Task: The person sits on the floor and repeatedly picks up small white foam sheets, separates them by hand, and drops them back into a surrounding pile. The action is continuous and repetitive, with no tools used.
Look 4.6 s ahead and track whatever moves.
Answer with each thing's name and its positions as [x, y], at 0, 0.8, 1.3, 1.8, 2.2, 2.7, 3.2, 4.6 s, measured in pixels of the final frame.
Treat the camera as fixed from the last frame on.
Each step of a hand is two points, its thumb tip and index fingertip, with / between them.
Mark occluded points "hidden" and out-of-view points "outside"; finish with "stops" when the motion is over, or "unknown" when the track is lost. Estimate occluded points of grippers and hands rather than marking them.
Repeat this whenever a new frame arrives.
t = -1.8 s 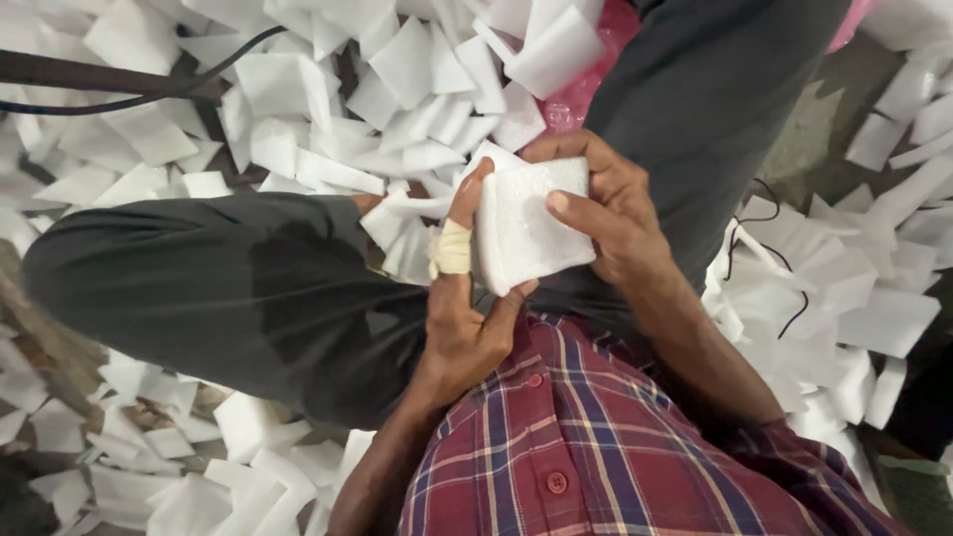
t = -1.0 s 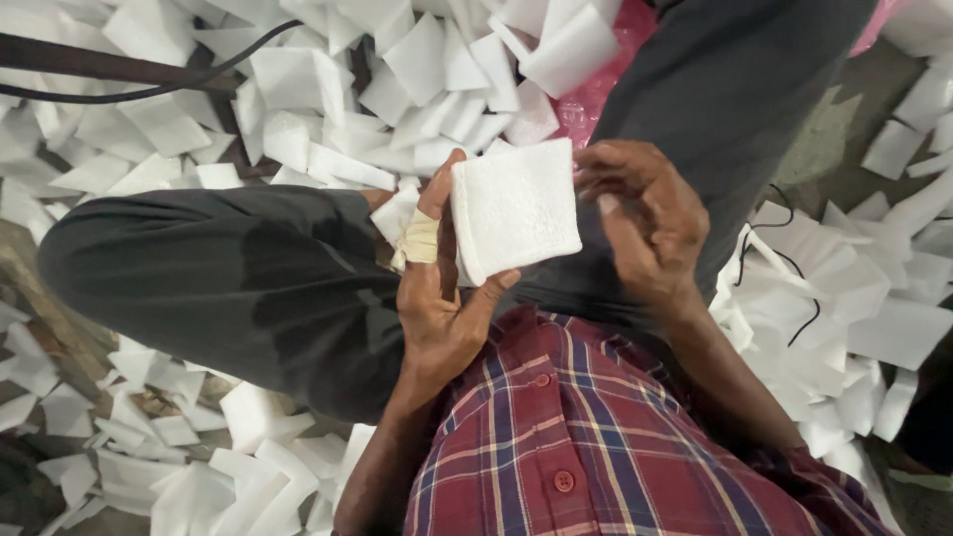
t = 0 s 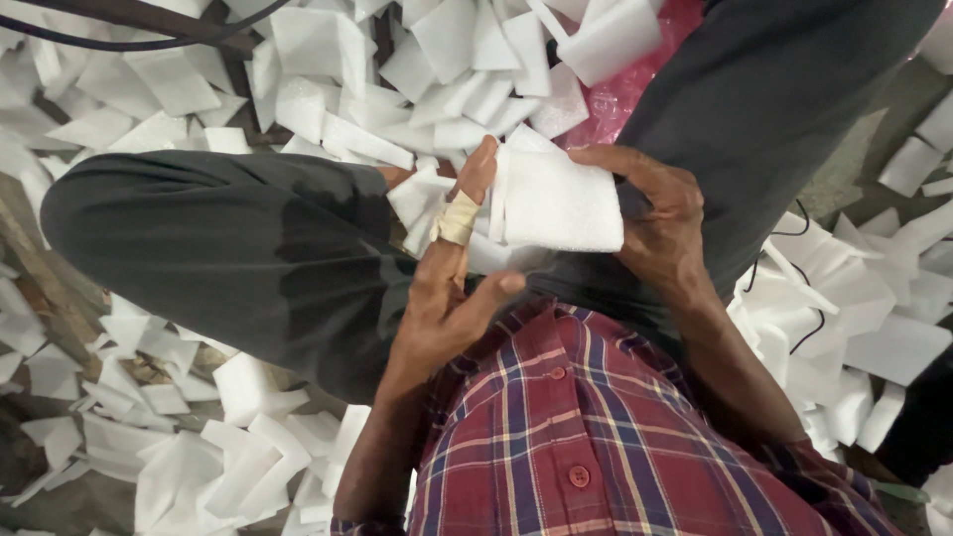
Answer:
white foam corner piece: [554, 201] [546, 212] [545, 172] [549, 69] [508, 139] [520, 201] [516, 190] [557, 196]
left hand: [524, 274]/[486, 167] [481, 196]/[474, 165] [458, 153]/[446, 122] [416, 6]/outside [427, 101]/[422, 81] [459, 174]/[459, 149] [454, 162]/[450, 143] [518, 237]/[493, 154]
right hand: [573, 201]/[581, 153] [549, 173]/[544, 146] [544, 119]/[534, 90] outside [500, 84]/[493, 55] [522, 155]/[519, 135] [513, 147]/[507, 128] [580, 143]/[564, 121]

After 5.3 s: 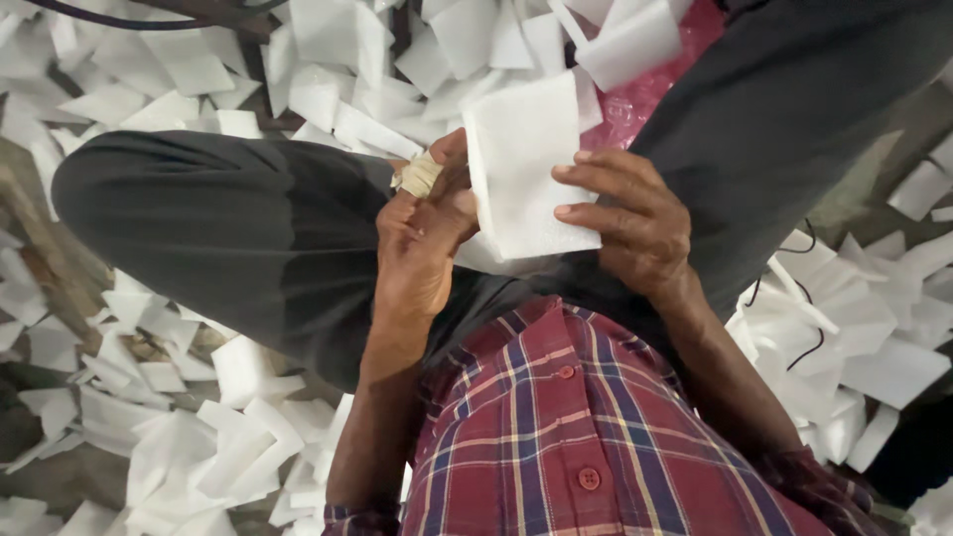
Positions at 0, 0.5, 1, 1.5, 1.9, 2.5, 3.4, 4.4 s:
white foam corner piece: [530, 167] [517, 53] [465, 63] [467, 128] [496, 65] [591, 174] hidden hidden
folded white foam piece: hidden hidden hidden hidden hidden hidden [509, 14] [673, 81]
left hand: [477, 201]/[466, 137] [421, 101]/[423, 40] [409, 149]/[390, 116] [430, 185]/[404, 158] [418, 127]/[418, 84] [310, 104]/[331, 100] [441, 74]/[408, 59] [408, 108]/[393, 69]
right hand: [582, 221]/[564, 204] [585, 111]/[557, 77] [503, 54]/outside [497, 116]/[497, 49] [528, 51]/outside [582, 122]/[570, 82] [545, 18]/outside [653, 85]/[651, 73]

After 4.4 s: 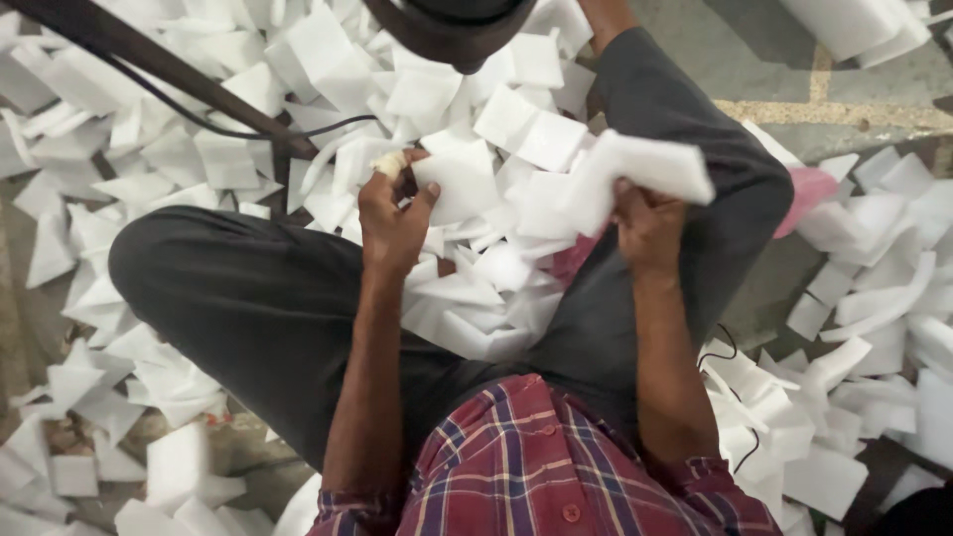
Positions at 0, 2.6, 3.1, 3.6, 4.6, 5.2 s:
folded white foam piece: [643, 173] [391, 200] [387, 210] [358, 241] [569, 233] [542, 213]
flat white foam sheet: hidden hidden hidden hidden [497, 217] [474, 202]
right hand: [628, 175]/[626, 166] [404, 213]/[399, 202] [402, 219]/[396, 212] [380, 231]/[376, 225] [596, 231]/[593, 197] [527, 257]/[513, 241]

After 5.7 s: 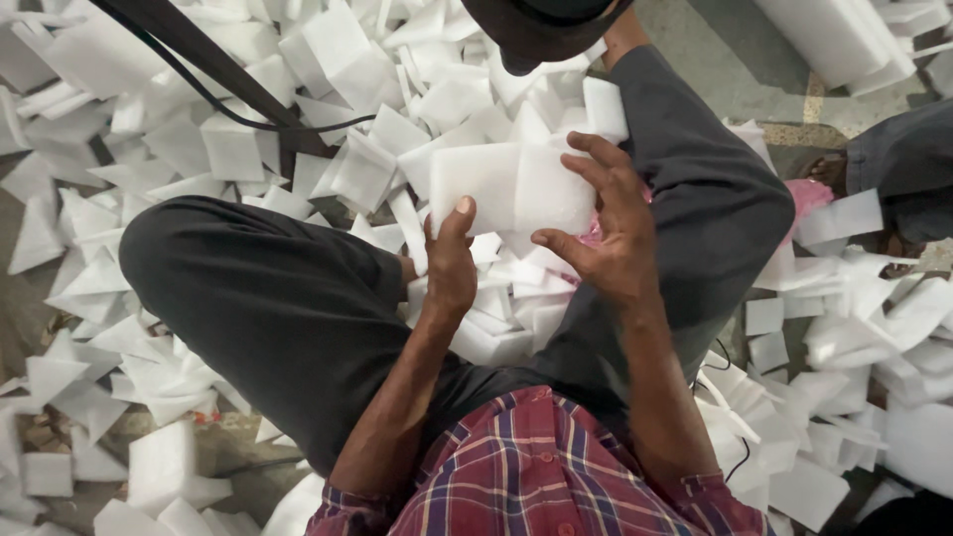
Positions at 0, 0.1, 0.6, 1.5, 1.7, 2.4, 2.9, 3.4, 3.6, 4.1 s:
folded white foam piece: [554, 189] [555, 183] [570, 129] [580, 204] [574, 169] [577, 171] [627, 198] [601, 219] [600, 224] [590, 247]
flat white foam sheet: [474, 188] [472, 183] [495, 119] [521, 189] [521, 132] [525, 149] [532, 243] [508, 199] [546, 230] [535, 255]
left hand: [464, 201]/[481, 188] [462, 192]/[478, 173] [506, 140]/[511, 115] [533, 233]/[518, 187] [516, 193]/[499, 165] [532, 203]/[524, 190] [511, 243]/[497, 217] [507, 224]/[487, 223] [558, 257]/[531, 248] [540, 246]/[523, 202]
right hand: [529, 243]/[562, 166] [531, 237]/[563, 151] [551, 160]/[567, 92] [576, 247]/[585, 166] [565, 208]/[588, 122] [567, 219]/[596, 151] [640, 218]/[647, 194] [601, 245]/[635, 183] [595, 246]/[631, 183] [580, 279]/[615, 201]

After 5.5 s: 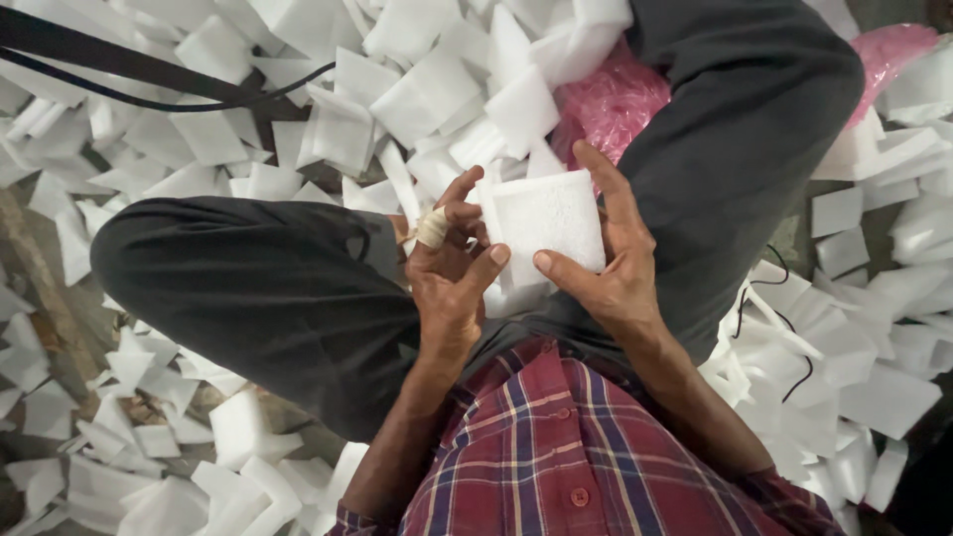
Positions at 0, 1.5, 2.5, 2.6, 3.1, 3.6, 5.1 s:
folded white foam piece: [548, 223] [533, 215] [538, 78] [534, 71] [496, 183] [535, 204] [563, 231]
flat white foam sheet: [490, 226] [481, 226] [461, 101] [452, 93] [458, 186] [502, 204] [497, 205]
left hand: [507, 251]/[480, 217] [392, 259]/[463, 172] [319, 112]/[456, 22] [329, 88]/[443, 10] [418, 212]/[434, 139] [486, 235]/[482, 168] [506, 248]/[481, 173]
right hand: [543, 255]/[589, 148] [522, 254]/[557, 139] [500, 123]/outside [476, 99]/outside [481, 222]/[505, 121] [516, 240]/[545, 149] [564, 316]/[569, 276]

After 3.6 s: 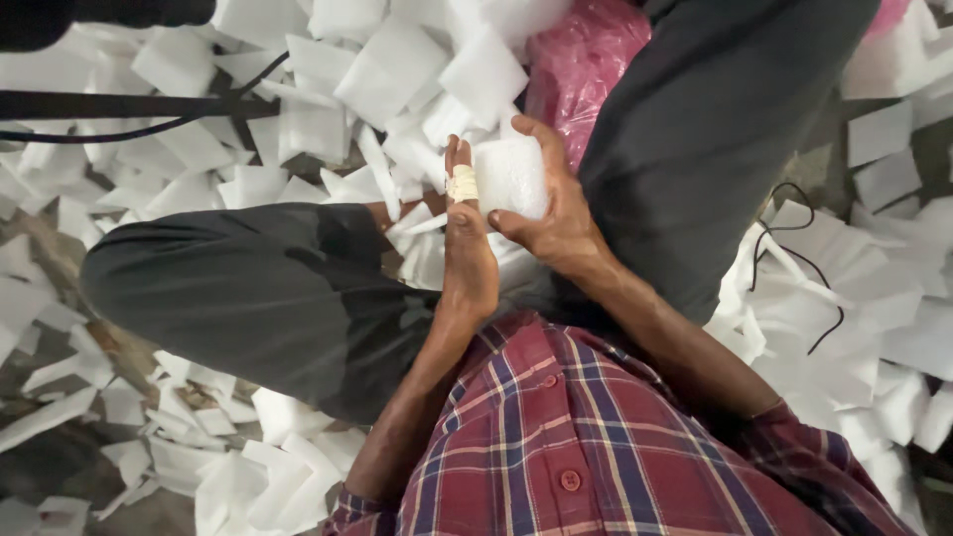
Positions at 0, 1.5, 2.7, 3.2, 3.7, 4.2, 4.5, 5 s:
folded white foam piece: [512, 179] [535, 201] [534, 207] [525, 206] [526, 195] [520, 119] [502, 46] [501, 163]
flat white foam sheet: [478, 182] [463, 180] [478, 197] [470, 200] [474, 206] [459, 137] [435, 68] [465, 174]
left hand: [459, 214]/[457, 147] [476, 224]/[444, 149] [487, 228]/[459, 170] [481, 230]/[452, 176] [432, 247]/[440, 165] [333, 223]/[410, 88] [324, 89]/[405, 2] [525, 213]/[437, 138]
right hand: [497, 218]/[519, 119] [546, 291]/[544, 248] [543, 206]/[546, 139] [534, 205]/[534, 143] [536, 186]/[528, 128] [537, 108]/[519, 32] outside [492, 161]/[489, 115]

